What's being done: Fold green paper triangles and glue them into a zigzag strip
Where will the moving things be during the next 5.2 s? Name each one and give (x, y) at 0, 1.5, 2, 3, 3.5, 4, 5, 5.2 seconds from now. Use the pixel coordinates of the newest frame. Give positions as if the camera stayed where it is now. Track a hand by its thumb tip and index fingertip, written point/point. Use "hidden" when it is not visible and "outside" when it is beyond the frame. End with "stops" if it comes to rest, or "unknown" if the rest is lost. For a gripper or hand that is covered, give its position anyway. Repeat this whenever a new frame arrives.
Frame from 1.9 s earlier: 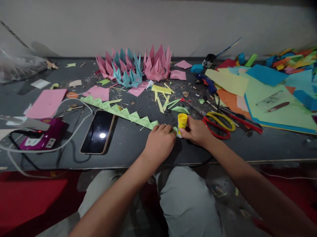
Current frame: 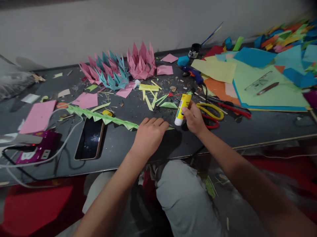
green zigzag paper strip: (118, 121) (121, 121) (120, 121) (119, 119) (117, 114) (117, 113) (119, 120) (119, 120)
yellow glue stick: (183, 109) (152, 95) (137, 98) stops
folded green paper triangle: (168, 105) (168, 105) (168, 105) (168, 105) (166, 105) (173, 111) (178, 116) (178, 116)
left hand: (162, 129)/(163, 131) (161, 137)/(162, 140) (161, 138)/(163, 140) (162, 132)/(163, 134) (157, 124)/(163, 120) (157, 124)/(162, 120) (158, 122)/(163, 119) (159, 122)/(164, 120)
right hand: (181, 108)/(179, 102) (161, 105)/(147, 95) (148, 107)/(135, 99) (177, 101)/(177, 97) (168, 107)/(166, 105) (174, 112)/(176, 113) (175, 117)/(177, 111) (176, 117)/(177, 111)

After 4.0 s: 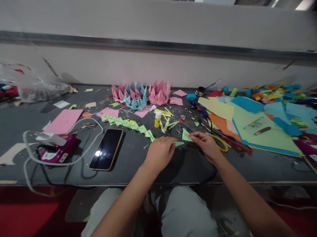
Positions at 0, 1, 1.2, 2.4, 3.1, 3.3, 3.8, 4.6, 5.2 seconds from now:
green zigzag paper strip: (140, 129) (142, 135) (143, 135) (146, 136) (147, 134) (146, 135) (151, 135) (161, 118) (154, 132)
folded green paper triangle: (186, 136) (191, 140) (190, 140) (188, 142) (193, 152) (189, 159) (198, 161) (200, 125) (189, 154)
left hand: (173, 145)/(177, 142) (175, 143)/(179, 141) (176, 143)/(180, 142) (179, 146)/(183, 145) (179, 153)/(180, 156) (178, 155)/(180, 160) (186, 158)/(188, 142) (158, 138)/(165, 134) (140, 127)/(140, 123)
right hand: (190, 136)/(189, 137) (190, 141)/(191, 136) (191, 141)/(191, 136) (184, 147)/(187, 138) (183, 152)/(186, 147) (190, 159)/(183, 157) (199, 160)/(190, 158) (190, 126)/(191, 127) (165, 118)/(168, 120)

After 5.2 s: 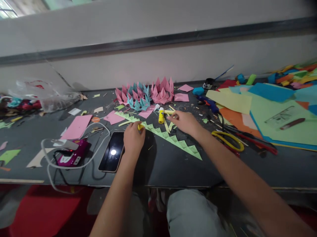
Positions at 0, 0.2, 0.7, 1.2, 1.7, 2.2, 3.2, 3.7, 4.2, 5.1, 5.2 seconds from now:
green zigzag paper strip: (159, 133) (159, 133) (159, 133) (159, 133) (159, 133) (159, 133) (159, 137) (165, 133) (164, 141) (176, 162) (174, 156)
yellow glue stick: (161, 116) (160, 116) (158, 124) (156, 146) (165, 149) (178, 136) (192, 112) stops
yellow glue stick cap: (140, 126) (143, 125) (143, 127) (149, 135) (157, 145) (171, 130) (195, 106) stops
folded green paper triangle: (195, 153) (195, 153) (195, 153) (195, 153) (195, 153) (195, 153) (195, 153) (211, 168) (198, 166) (225, 133) (216, 123)
left hand: (143, 128)/(143, 124) (147, 126)/(141, 122) (152, 126)/(151, 120) (147, 123)/(157, 135) (159, 130)/(165, 137) (156, 126)/(163, 127) (164, 138)/(169, 139) (175, 140)/(180, 139) (140, 124)/(140, 121) (152, 124)/(159, 134) (150, 123)/(157, 133)
right hand: (168, 118)/(172, 119) (156, 117)/(161, 110) (170, 122)/(166, 120) (165, 142)/(161, 137) (168, 142)/(167, 139) (182, 135)/(179, 133) (203, 116)/(211, 106) (192, 149)/(185, 146) (206, 168)/(202, 169) (220, 148)/(214, 152) (219, 139)/(209, 140)

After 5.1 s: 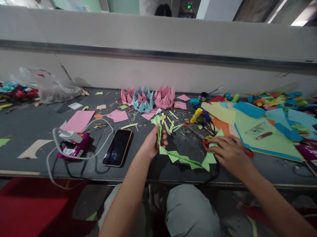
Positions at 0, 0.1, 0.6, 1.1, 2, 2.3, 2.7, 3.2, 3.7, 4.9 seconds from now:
green zigzag paper strip: (178, 158) (176, 153) (180, 145) (184, 146) (187, 144) (188, 140) (190, 144) (189, 146) (192, 147) (190, 144)
folded green paper triangle: (218, 136) (211, 128) (232, 151) (229, 148) (230, 150) (232, 149) (233, 149) (239, 148) (239, 147) (249, 146)
left hand: (158, 124)/(164, 133) (156, 123)/(162, 132) (153, 124)/(163, 127) (174, 130)/(176, 133) (183, 139)/(179, 147) (185, 139)/(180, 142) (187, 145)/(185, 148) (192, 148)/(188, 152) (190, 147)/(187, 139) (187, 142)/(183, 137)
right hand: (214, 148)/(208, 152) (213, 141)/(205, 142) (175, 146)/(171, 144) (186, 146)/(183, 149) (189, 144)/(186, 148) (188, 144)/(187, 142) (186, 147)/(187, 149) (191, 146)/(189, 150) (189, 149)/(190, 152) (186, 148)/(183, 146)

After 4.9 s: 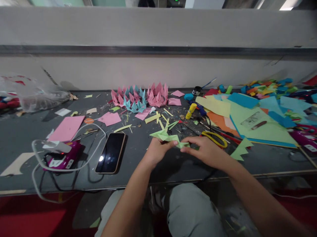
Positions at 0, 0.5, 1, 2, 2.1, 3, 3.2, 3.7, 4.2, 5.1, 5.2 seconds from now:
green zigzag paper strip: (184, 145) (181, 145) (181, 145) (199, 152) (199, 154) (175, 146) (185, 133) (182, 157) (165, 159) (161, 156) (164, 159)
folded green paper triangle: (246, 144) (245, 143) (243, 144) (252, 149) hidden hidden hidden hidden hidden hidden hidden
left hand: (182, 142)/(178, 136) (186, 151)/(183, 146) (185, 150)/(183, 148) (169, 131)/(168, 135) (164, 128)/(164, 133) (172, 131)/(177, 130) (177, 136)/(176, 131) (184, 135)/(182, 140) (161, 130)/(163, 145) (159, 146)/(151, 128) (161, 144)/(151, 129)
right hand: (181, 148)/(179, 145) (188, 145)/(185, 151) (188, 146)/(184, 153) (195, 160)/(191, 133) (203, 162)/(203, 131) (204, 153)/(196, 149) (202, 149)/(197, 148) (205, 149)/(194, 147) (215, 156)/(219, 146) (198, 155)/(203, 162) (198, 155)/(201, 160)

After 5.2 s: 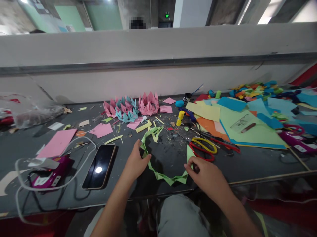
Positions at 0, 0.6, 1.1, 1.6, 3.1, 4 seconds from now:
green zigzag paper strip: (154, 170) (156, 181) (167, 183) (173, 183) (167, 159) (169, 162)
left hand: (150, 155)/(141, 139) (148, 147)/(147, 137) (161, 146)/(165, 143) (161, 149)/(165, 143) (150, 146)/(154, 141) (155, 149)/(159, 143)
right hand: (187, 164)/(190, 169) (190, 152)/(182, 136) (180, 147)/(172, 147) (172, 148)/(169, 141) (167, 176)/(164, 166) (197, 156)/(193, 156)

